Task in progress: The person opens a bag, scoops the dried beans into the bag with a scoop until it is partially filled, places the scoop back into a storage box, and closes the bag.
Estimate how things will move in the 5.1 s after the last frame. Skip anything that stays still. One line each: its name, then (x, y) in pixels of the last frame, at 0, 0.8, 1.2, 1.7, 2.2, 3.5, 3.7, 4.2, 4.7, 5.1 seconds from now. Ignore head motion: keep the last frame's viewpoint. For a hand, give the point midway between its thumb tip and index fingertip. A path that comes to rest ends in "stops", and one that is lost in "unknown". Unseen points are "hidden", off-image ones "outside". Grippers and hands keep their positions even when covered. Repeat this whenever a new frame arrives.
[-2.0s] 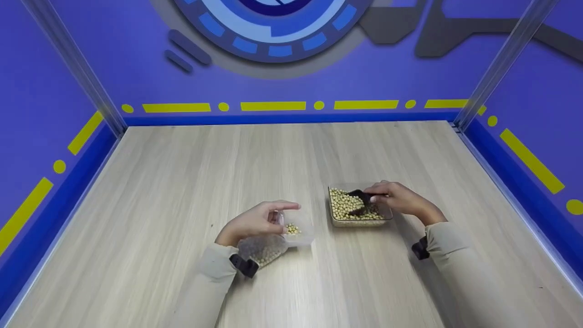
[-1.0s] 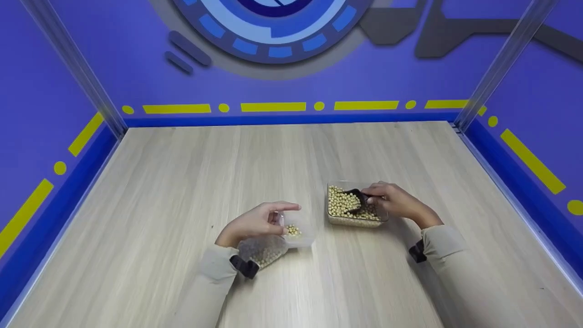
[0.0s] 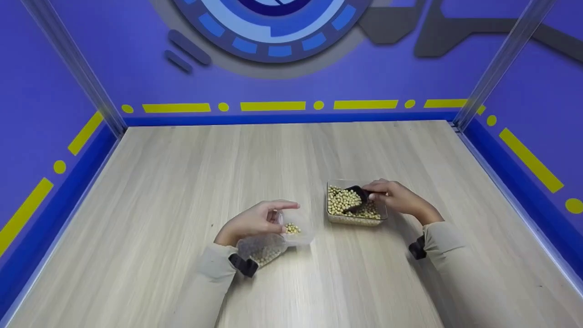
black plastic scoop: (353, 198) (352, 198) (352, 197) (351, 195) (352, 195) (352, 190) (351, 189) (343, 192) (331, 195) (325, 198)
left hand: (295, 222) (294, 221) (294, 221) (294, 221) (294, 221) (295, 217) (295, 216) (296, 216) (298, 214) (301, 211)
right hand: (369, 195) (369, 194) (369, 193) (370, 193) (371, 194) (372, 190) (370, 189) (360, 191) (350, 193) (343, 195)

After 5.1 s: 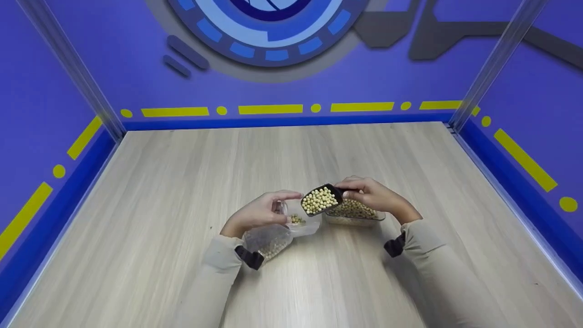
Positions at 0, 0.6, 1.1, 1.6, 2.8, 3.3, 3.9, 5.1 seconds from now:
clear plastic zip bag: (281, 232) (285, 230) (285, 229) (285, 228) (285, 229) (286, 230) (286, 230) (286, 221)
black plastic scoop: (322, 200) (321, 201) (321, 201) (321, 201) (320, 200) (321, 199) (324, 196) (358, 186)
left hand: (299, 212) (304, 208) (305, 207) (306, 207) (305, 208) (305, 208) (305, 209) (302, 201)
right hand: (341, 195) (341, 195) (340, 194) (340, 194) (338, 193) (338, 192) (341, 189) (376, 181)

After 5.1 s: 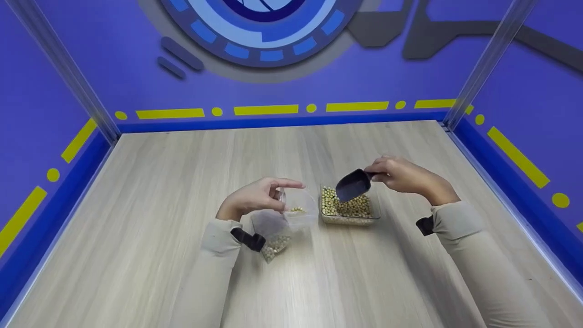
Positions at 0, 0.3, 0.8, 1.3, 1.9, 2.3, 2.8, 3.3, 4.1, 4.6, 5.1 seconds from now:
black plastic scoop: (353, 185) (366, 188) (370, 190) (367, 194) (373, 199) (371, 202) (368, 202) (361, 203) (347, 204) stops
right hand: (372, 180) (381, 182) (385, 186) (382, 191) (386, 194) (385, 195) (384, 200) (375, 199) (361, 202) stops

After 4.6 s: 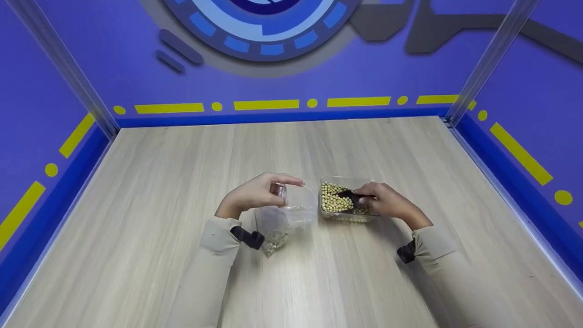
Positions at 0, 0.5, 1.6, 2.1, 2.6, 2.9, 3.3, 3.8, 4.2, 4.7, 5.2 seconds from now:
black plastic scoop: (345, 200) (344, 200) (346, 198) (347, 197) (348, 194) (348, 191) (347, 183) (340, 176) (330, 179) (321, 186) (319, 188)
right hand: (359, 200) (362, 198) (365, 194) (365, 194) (365, 193) (366, 189) (366, 181) (359, 176) (350, 176) (340, 182) (339, 180)

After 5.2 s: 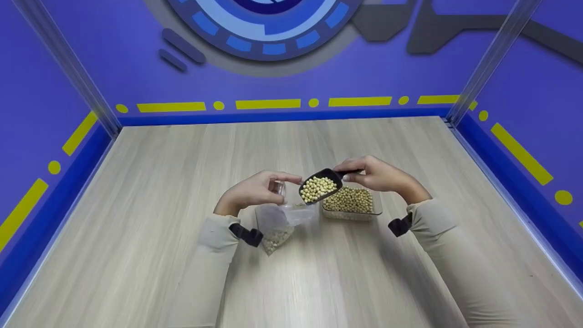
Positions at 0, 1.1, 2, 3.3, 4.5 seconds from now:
black plastic scoop: (321, 187) (320, 187) (320, 186) (330, 179) (369, 184)
right hand: (341, 179) (339, 179) (338, 178) (349, 172) (383, 179)

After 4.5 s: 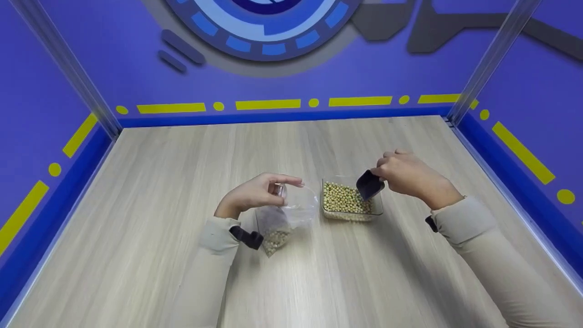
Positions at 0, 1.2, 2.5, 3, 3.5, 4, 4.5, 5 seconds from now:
black plastic scoop: (370, 184) (368, 191) (357, 189) (353, 190) (351, 192) (348, 199) (345, 203) (343, 204)
right hand: (384, 180) (382, 190) (372, 184) (368, 187) (365, 189) (363, 195) (361, 198) (361, 200)

